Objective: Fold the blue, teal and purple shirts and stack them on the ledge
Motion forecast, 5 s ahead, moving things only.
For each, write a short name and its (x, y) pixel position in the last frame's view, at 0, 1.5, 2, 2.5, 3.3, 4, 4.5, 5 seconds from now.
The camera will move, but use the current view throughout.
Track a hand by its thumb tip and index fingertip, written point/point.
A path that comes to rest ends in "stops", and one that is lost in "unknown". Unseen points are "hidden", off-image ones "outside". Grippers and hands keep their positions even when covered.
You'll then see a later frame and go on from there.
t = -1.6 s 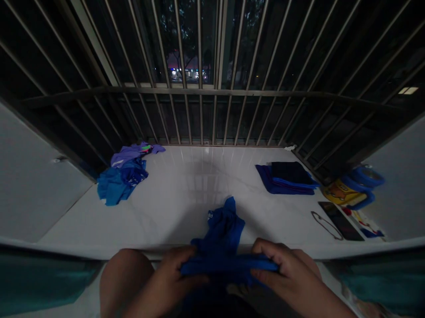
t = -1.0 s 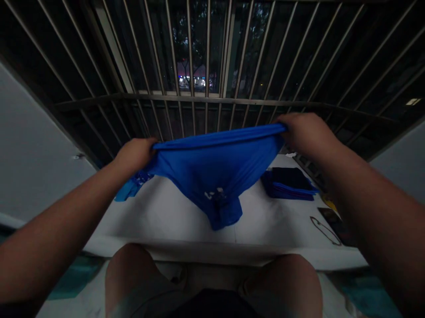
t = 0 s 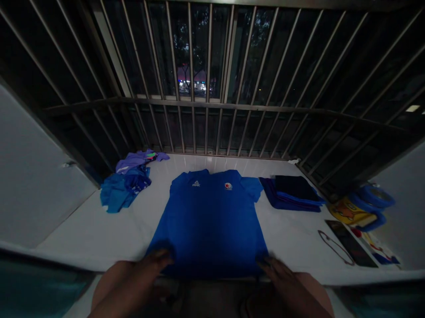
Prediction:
blue Peak T-shirt: (211, 223) (205, 232) (205, 233) (207, 235) (199, 227) (206, 228) (201, 229) (201, 230)
right hand: (278, 283)/(257, 263) (233, 256)/(229, 246) (255, 246)/(251, 243) (230, 230)/(228, 219) (217, 197)/(220, 189) (218, 194)/(220, 188) (184, 187)/(187, 187) (182, 185)/(184, 186)

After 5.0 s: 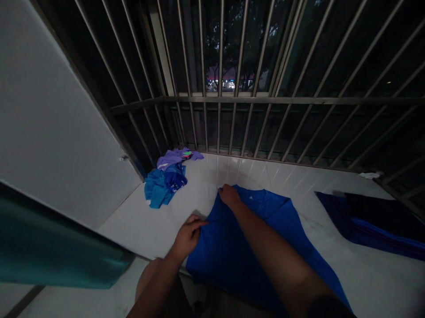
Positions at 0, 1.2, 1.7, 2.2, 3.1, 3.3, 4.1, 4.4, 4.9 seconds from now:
blue Peak T-shirt: (242, 247) (250, 242) (250, 239) (252, 261) (252, 257) (253, 246) (255, 254) stops
left hand: (198, 229)/(209, 225) (218, 193)/(213, 191) (225, 184)/(217, 184) (196, 229)/(197, 230) (214, 210)/(210, 209) (217, 187)/(216, 188) (203, 245)/(208, 240) (222, 232)/(224, 221) (221, 236)/(223, 223)
right hand: (218, 188)/(220, 190) (284, 201)/(289, 201) (289, 196)/(288, 196) (325, 278)/(312, 270) (296, 226)/(293, 221) (300, 203)/(297, 201) (330, 289)/(313, 269) (295, 257)/(291, 237) (304, 259)/(298, 241)

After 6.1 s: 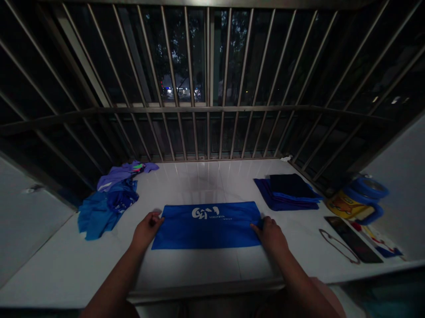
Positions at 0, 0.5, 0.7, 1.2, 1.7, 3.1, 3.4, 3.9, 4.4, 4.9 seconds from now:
blue Peak T-shirt: (209, 225) (228, 225) (219, 225) (204, 227) (213, 248) stops
left hand: (163, 218)/(160, 216) (165, 219)/(165, 219) (172, 219)/(173, 219) (179, 220)/(179, 218) (188, 284)/(197, 272) (203, 268)/(209, 263) (210, 290)/(213, 288) (228, 281)/(229, 308) (221, 281)/(224, 294) (201, 260)/(205, 266)
right hand: (254, 222)/(261, 221) (271, 202)/(272, 205) (242, 196)/(243, 194) (175, 257)/(173, 247) (229, 292)/(221, 278) (226, 271)/(223, 256) (225, 270)/(217, 261) (226, 263)/(215, 252) (224, 283)/(215, 268) (227, 261)/(217, 254)

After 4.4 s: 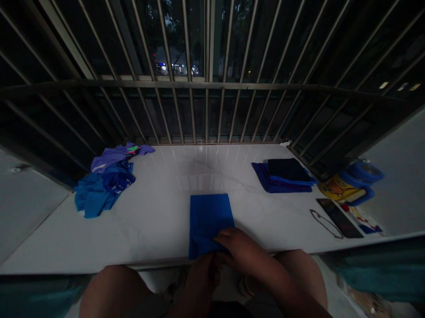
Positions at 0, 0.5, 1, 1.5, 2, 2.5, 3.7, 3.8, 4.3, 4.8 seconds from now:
blue Peak T-shirt: (211, 223) (211, 223) (213, 225) (212, 227) (211, 228) (245, 232) (284, 171) (285, 169) (290, 169) (288, 171)
left hand: (217, 252)/(219, 263) (198, 236)/(202, 240) (200, 221)/(191, 220) (194, 264)/(196, 256) (181, 266)/(201, 250) (201, 230)/(205, 222) (210, 228)/(210, 213) stops
right hand: (219, 254)/(211, 242) (223, 236)/(214, 230) (226, 225)/(217, 219) (221, 262)/(214, 250) (220, 255)/(212, 245) (257, 222)/(255, 228) unknown

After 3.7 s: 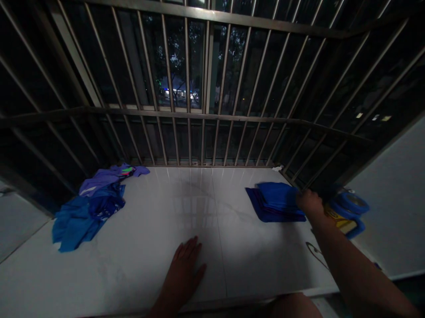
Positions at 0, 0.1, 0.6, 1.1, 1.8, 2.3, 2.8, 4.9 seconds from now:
dark blue Yantai Marathon T-shirt: (106, 201) (106, 201) (106, 201) (106, 201) (106, 201) (106, 201) (114, 200) (204, 271)
left hand: (200, 264)/(201, 245) (200, 264)/(201, 245) (200, 265)/(201, 245) (201, 265)/(202, 245) (202, 267)/(202, 244) (190, 255)/(193, 243) (126, 212)/(132, 212) unknown

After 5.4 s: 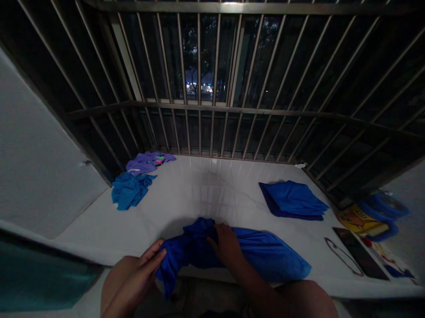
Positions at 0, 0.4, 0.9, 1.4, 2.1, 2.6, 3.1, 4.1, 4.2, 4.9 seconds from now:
dark blue Yantai Marathon T-shirt: (222, 250) (217, 260) (244, 263) (255, 259) (223, 188) (206, 249) (211, 249) (221, 245) (223, 244) (216, 233)
right hand: (210, 237)/(212, 229) (239, 208)/(236, 214) (254, 235)/(249, 244) (312, 217)/(300, 219) (219, 217)/(219, 215) (227, 229)/(223, 217) (234, 220)/(231, 218) unknown

